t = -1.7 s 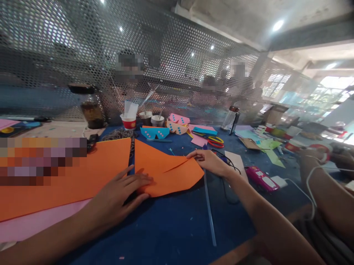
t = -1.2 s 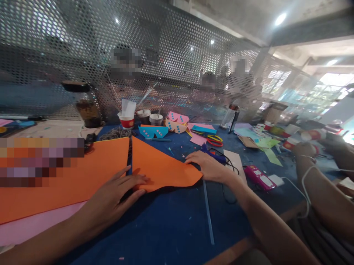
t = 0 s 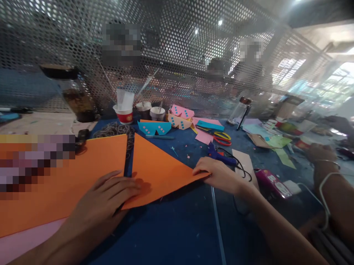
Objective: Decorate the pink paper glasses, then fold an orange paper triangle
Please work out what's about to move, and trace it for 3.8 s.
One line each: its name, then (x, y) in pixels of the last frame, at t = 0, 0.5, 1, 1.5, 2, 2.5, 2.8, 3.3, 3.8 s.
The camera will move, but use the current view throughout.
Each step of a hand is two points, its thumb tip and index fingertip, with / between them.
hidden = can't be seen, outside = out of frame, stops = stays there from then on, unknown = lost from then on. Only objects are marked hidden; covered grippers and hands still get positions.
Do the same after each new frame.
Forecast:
orange paper triangle: (158, 172) (159, 177) (157, 170) (156, 164) (156, 165) (157, 165) (156, 164) (156, 164) (158, 177)
left hand: (130, 200)/(142, 191) (122, 206)/(141, 193) unknown
right hand: (201, 175)/(193, 178) (207, 176)/(195, 177) (202, 173)/(195, 176) (198, 172)/(195, 173) (194, 171)/(199, 174) (195, 170)/(200, 173) (195, 170)/(200, 173) (194, 171)/(200, 174) (205, 174)/(198, 174)

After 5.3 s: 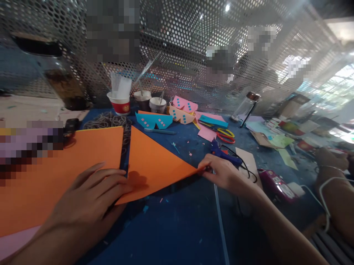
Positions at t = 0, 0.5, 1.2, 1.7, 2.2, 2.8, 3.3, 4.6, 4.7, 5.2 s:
orange paper triangle: (155, 166) (156, 161) (157, 160) (157, 161) (157, 161) (157, 160) stops
left hand: (123, 193)/(132, 189) (132, 183)/(121, 193) (132, 181)/(121, 190) (132, 181)/(122, 190) (132, 181)/(126, 182) (124, 186)/(150, 179) (138, 196)/(152, 181) (148, 206)/(156, 185) (152, 208)/(158, 186) (159, 198)/(161, 186)
right hand: (203, 172)/(200, 172) (198, 168)/(203, 172) (198, 168)/(202, 171) (197, 168)/(201, 171) (198, 168)/(201, 171) (198, 168)/(201, 171) (198, 168)/(201, 171) (198, 168)/(198, 169) (198, 167)/(195, 169) (174, 175)/(173, 175)

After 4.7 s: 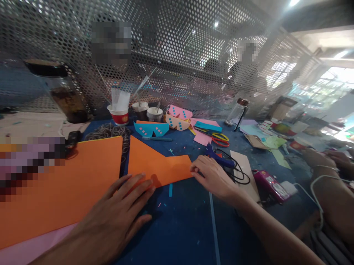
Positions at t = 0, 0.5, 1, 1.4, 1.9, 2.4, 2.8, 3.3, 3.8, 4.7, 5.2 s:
left hand: (151, 213)/(157, 191) (158, 203)/(160, 191) (157, 203)/(160, 191) (158, 202)/(159, 192) (160, 204)/(161, 193) (159, 203)/(161, 191) (156, 202)/(157, 192) (150, 199)/(150, 193) (141, 202)/(143, 195) (123, 207)/(133, 199) (138, 193)/(138, 191)
right hand: (194, 172)/(192, 174) (171, 180)/(171, 180) (166, 183)/(165, 182) (175, 181)/(172, 178) (182, 180)/(175, 177) (190, 177)/(181, 175) (194, 176)/(184, 176) (198, 173)/(189, 176) (201, 173)/(191, 176) (202, 173)/(191, 176) (192, 169)/(184, 171)

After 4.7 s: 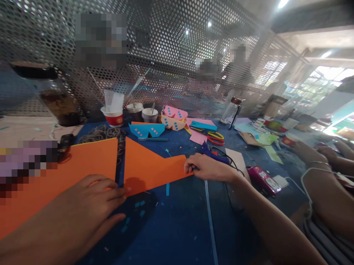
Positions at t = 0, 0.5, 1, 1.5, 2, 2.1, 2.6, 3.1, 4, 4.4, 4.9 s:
left hand: (119, 208)/(130, 200) (134, 193)/(134, 192) (147, 182)/(146, 185) (154, 179)/(152, 173) (149, 180)/(150, 177) (148, 181)/(150, 178) (144, 184)/(150, 177) (136, 186)/(150, 175) (112, 190)/(149, 175) (138, 163)/(141, 164) (136, 153)/(139, 154)
right hand: (198, 171)/(187, 174) (188, 167)/(180, 170) (164, 180)/(165, 178) (168, 181)/(166, 177) (176, 180)/(168, 179) (177, 180)/(168, 179) (182, 177)/(173, 180) (188, 176)/(179, 178) (199, 172)/(187, 174) (183, 161)/(174, 159) (180, 161)/(173, 160)

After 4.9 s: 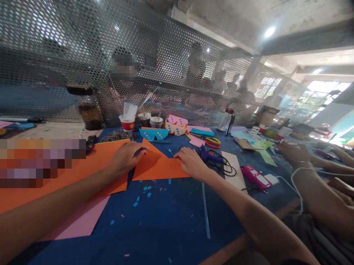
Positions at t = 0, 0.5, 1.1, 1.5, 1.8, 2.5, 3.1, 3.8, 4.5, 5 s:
orange paper triangle: (156, 165) (157, 159) (160, 163) (161, 160) (162, 157) (163, 155) (178, 135) (139, 182) (144, 191) (143, 195)
left hand: (145, 150)/(147, 151) (139, 143)/(139, 148) (149, 150)/(153, 144) (149, 149)/(153, 144) (150, 149)/(155, 144) (154, 145)/(160, 141) (155, 128)/(156, 131) (132, 177)/(138, 174) (157, 155)/(151, 161) unknown
right hand: (181, 159)/(175, 159) (184, 149)/(180, 150) (187, 146)/(186, 149) (188, 145)/(186, 149) (187, 150)/(185, 154) (186, 154)/(184, 158) (203, 138)/(200, 141) (167, 151)/(170, 140) (168, 157)/(166, 149) (167, 154)/(167, 154)

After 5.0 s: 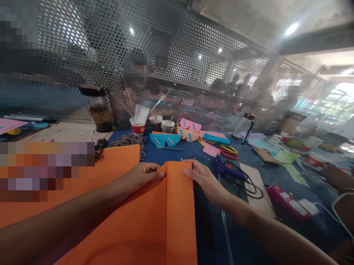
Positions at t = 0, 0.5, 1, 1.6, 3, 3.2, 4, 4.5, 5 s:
orange paper triangle: (154, 221) (154, 228) (153, 230) (154, 232) (154, 232) (154, 231) (154, 231) (156, 230) (157, 231)
right hand: (182, 169)/(181, 167) (178, 172)/(182, 178) (179, 171)/(183, 179) (181, 172)/(184, 180) (181, 173)/(184, 181) (181, 172)/(184, 181) (182, 171)/(187, 181) (184, 170)/(191, 180) (184, 172)/(192, 182)

